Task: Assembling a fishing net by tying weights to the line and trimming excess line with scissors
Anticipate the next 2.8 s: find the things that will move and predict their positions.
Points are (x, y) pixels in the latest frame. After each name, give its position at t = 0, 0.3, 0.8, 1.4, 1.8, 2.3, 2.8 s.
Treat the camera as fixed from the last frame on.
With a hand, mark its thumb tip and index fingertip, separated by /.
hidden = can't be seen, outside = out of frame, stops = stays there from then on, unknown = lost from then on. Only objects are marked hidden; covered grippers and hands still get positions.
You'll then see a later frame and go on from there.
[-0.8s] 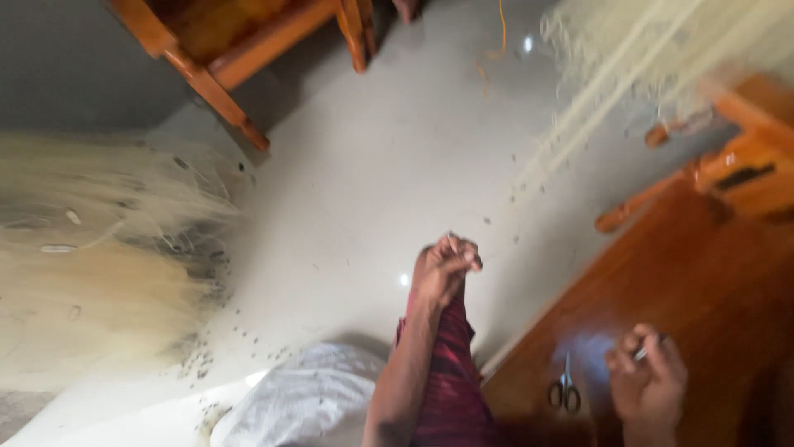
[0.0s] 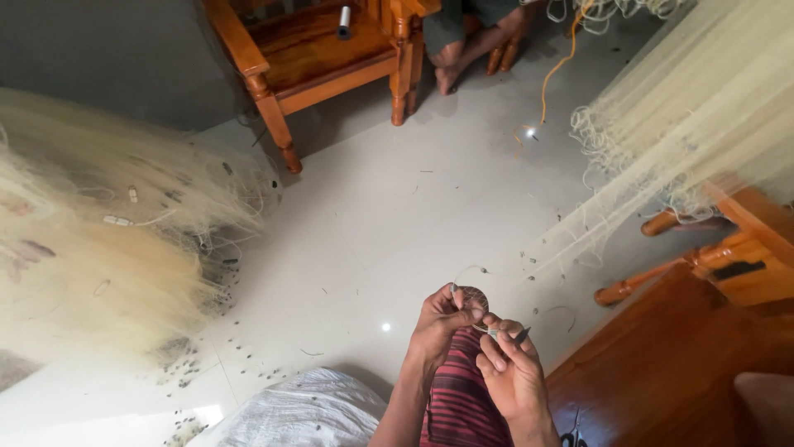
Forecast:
small gray netting needle: (512, 338) (510, 336) (587, 360) (573, 344) (567, 337) (561, 351) (537, 356)
fishing net line with small weights: (478, 269) (477, 283) (537, 325) (603, 332) (543, 307) (547, 315) (524, 321)
left hand: (476, 315)/(459, 309) (475, 334)/(461, 322) (461, 329)/(450, 329) (416, 365)/(405, 346) (400, 350)/(402, 347) (389, 389)/(384, 390) unknown
right hand: (502, 338)/(504, 327) (489, 336)/(491, 318) (556, 349)/(558, 341) (606, 343)/(606, 340) (556, 325)/(552, 326) (548, 342)/(543, 341) (525, 345)/(526, 345)

